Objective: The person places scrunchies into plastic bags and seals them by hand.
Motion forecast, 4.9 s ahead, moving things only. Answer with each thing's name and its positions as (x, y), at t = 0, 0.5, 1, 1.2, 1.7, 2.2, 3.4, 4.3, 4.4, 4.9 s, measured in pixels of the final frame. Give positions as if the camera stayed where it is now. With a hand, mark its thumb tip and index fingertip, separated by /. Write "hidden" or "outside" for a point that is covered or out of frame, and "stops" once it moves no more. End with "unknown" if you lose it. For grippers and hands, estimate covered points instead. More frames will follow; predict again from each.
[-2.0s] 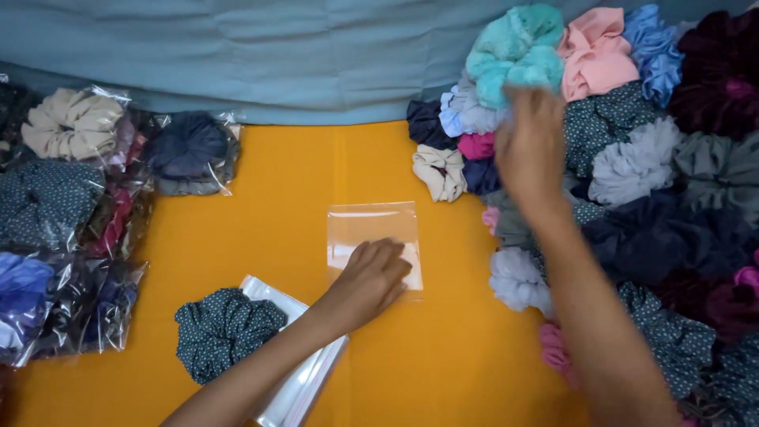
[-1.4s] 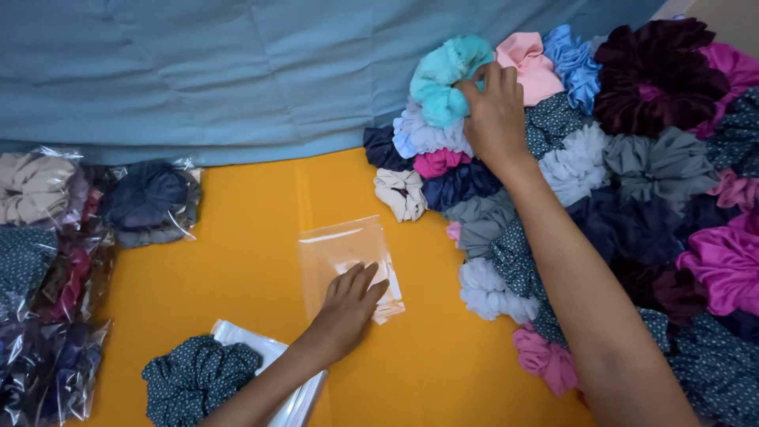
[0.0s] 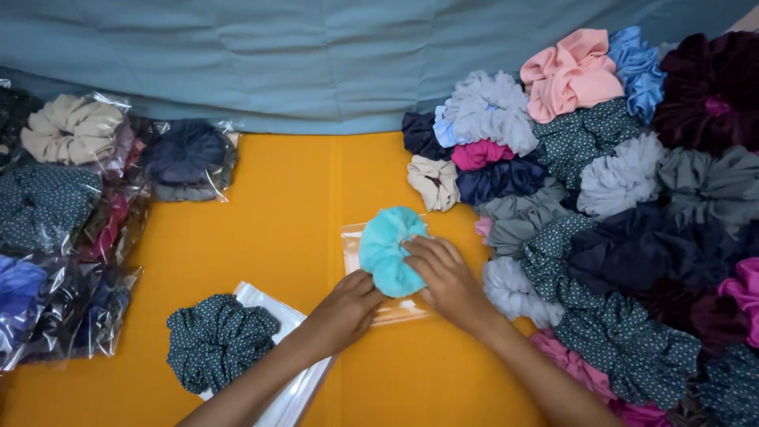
fluffy turquoise scrunchie: (395, 250) (393, 228) (389, 226) (388, 227) (387, 229) stops
left hand: (373, 315)/(384, 303) (364, 287)/(368, 278) (385, 232)/(387, 208) (389, 240)/(383, 211) (383, 241)/(378, 219) (383, 242)/(376, 214) (383, 240)/(375, 212) (384, 242)/(376, 210) (383, 242)/(373, 207) (380, 248)/(377, 206)
right hand: (414, 277)/(401, 257) (413, 254)/(394, 242) (400, 257)/(390, 247) (406, 241)/(399, 225) (409, 248)/(392, 229) (397, 230)/(410, 215) (396, 218)/(401, 201) (404, 235)/(400, 181) (394, 232)/(398, 179) (407, 226)/(420, 174)

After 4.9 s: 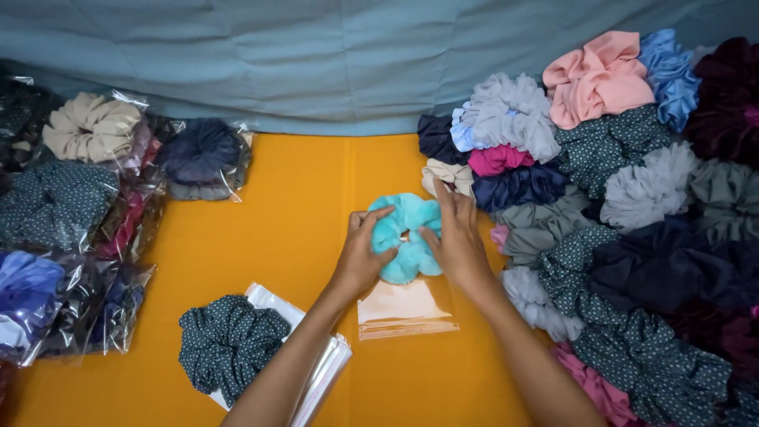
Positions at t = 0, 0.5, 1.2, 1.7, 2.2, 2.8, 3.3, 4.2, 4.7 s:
fluffy turquoise scrunchie: (406, 236) (407, 238) (431, 264) (431, 333) (434, 328) (391, 294) (397, 289) (402, 272) (402, 281)
clear plastic bag: (404, 286) (404, 286) (406, 281) (399, 275) (396, 258) (377, 230) (390, 225) (383, 225) (384, 222)
left hand: (395, 251)/(392, 209) (396, 248)/(394, 207) (378, 254)/(388, 245) (392, 306)/(395, 300) (392, 282)/(390, 283) (385, 275)/(386, 242) (392, 284)/(401, 252) (387, 276)/(386, 238) (387, 275)/(389, 233)
right hand: (422, 229)/(436, 177) (421, 266)/(404, 232) (446, 250)/(421, 213) (433, 336)/(392, 318) (445, 318)/(423, 284) (379, 305)/(353, 308) (365, 320)/(358, 320) (401, 274)/(381, 269) (402, 284)/(384, 286)

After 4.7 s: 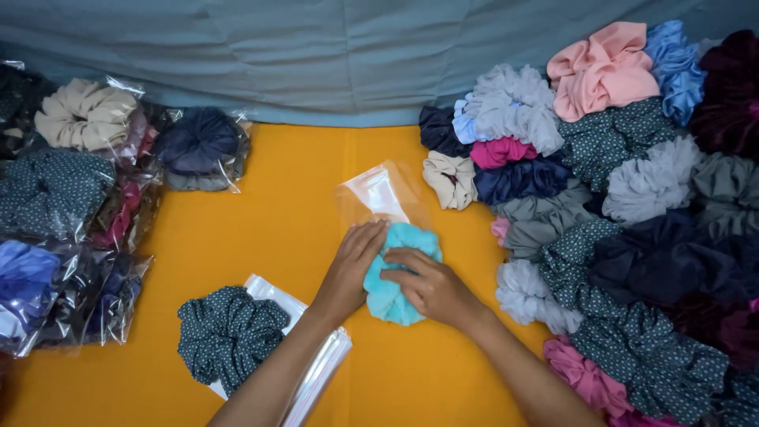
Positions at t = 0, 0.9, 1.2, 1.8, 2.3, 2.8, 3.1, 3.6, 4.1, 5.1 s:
fluffy turquoise scrunchie: (402, 273) (401, 268) (410, 264) (416, 253) (413, 250) (413, 242) (409, 243) (405, 246) (407, 240) (401, 219)
clear plastic bag: (384, 213) (384, 204) (386, 203) (386, 199) (391, 195) (384, 197) (383, 200) (387, 209) (392, 205) (391, 204)
left hand: (387, 267)/(389, 224) (394, 272)/(400, 226) (394, 273)/(401, 230) (375, 270)/(408, 234) (374, 260)/(371, 245) (386, 257)/(379, 242) (384, 252)/(374, 240) (371, 247)/(363, 242) (386, 258)/(367, 229) (383, 264)/(362, 225)
right hand: (402, 275)/(384, 277) (404, 261)/(388, 249) (407, 262)/(391, 246) (400, 265)/(397, 248) (401, 256)/(391, 239) (399, 241)/(394, 228) (440, 235)/(432, 202) (423, 234)/(428, 205) (421, 231)/(429, 198) (429, 236)/(435, 197)

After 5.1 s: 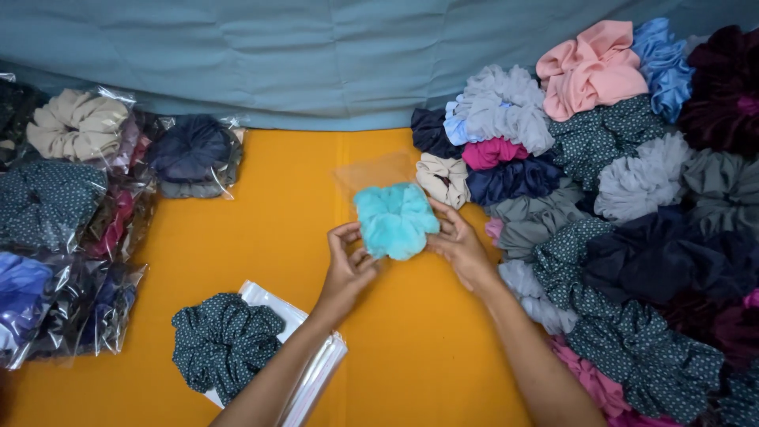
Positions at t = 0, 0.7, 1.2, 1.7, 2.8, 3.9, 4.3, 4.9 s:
fluffy turquoise scrunchie: (395, 221) (386, 229) (384, 233) (384, 230) (389, 209) (384, 193) stops
left hand: (378, 266)/(356, 228) (357, 258)/(350, 249) (370, 254)/(343, 244) (365, 247)/(347, 241) (401, 291)/(398, 265) (407, 297)/(394, 263) (409, 298)/(395, 267) (406, 298)/(393, 260)
right hand: (423, 238)/(430, 199) (419, 236)/(427, 211) (423, 231)/(424, 221) (411, 256)/(423, 217) (404, 269)/(390, 236) (378, 229)/(372, 198) (376, 237)/(364, 205) (380, 231)/(368, 196)

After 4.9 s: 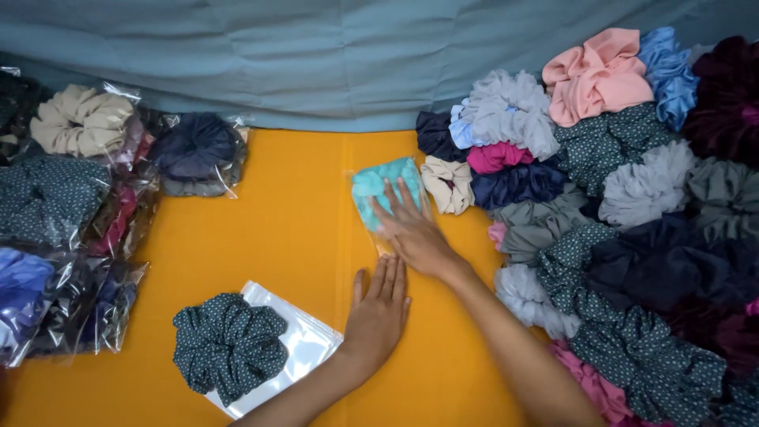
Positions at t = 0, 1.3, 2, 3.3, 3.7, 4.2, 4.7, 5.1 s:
left hand: (409, 300)/(397, 262) (389, 242)/(381, 195) (384, 227)/(385, 218) (363, 243)/(361, 243) (355, 232)/(353, 234) (349, 230)/(348, 231) (343, 229)/(355, 229) (360, 236)/(361, 222)
right hand: (385, 233)/(374, 197) (397, 238)/(390, 213) (415, 220)/(405, 215) (440, 231)/(438, 229) (437, 227)/(435, 218) (438, 221)/(444, 210) (435, 223)/(419, 214) (432, 226)/(423, 209)

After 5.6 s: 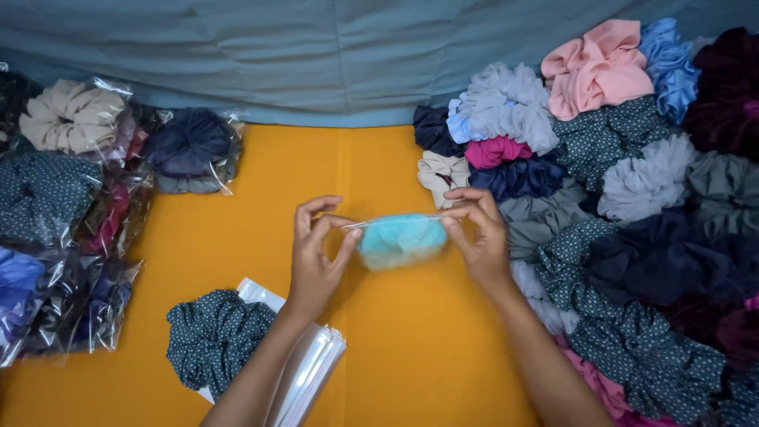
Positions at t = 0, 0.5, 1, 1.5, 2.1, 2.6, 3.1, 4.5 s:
left hand: (358, 229)/(355, 226) (362, 221)/(363, 227) (370, 216)/(357, 232) (412, 236)/(408, 202) (414, 242)/(403, 208) stops
right hand: (443, 217)/(438, 214) (441, 213)/(435, 220) (442, 212)/(436, 209) (441, 214)/(435, 211) (444, 208)/(432, 212) (443, 211)/(439, 203) (442, 210)/(439, 207) (425, 245)/(426, 211)

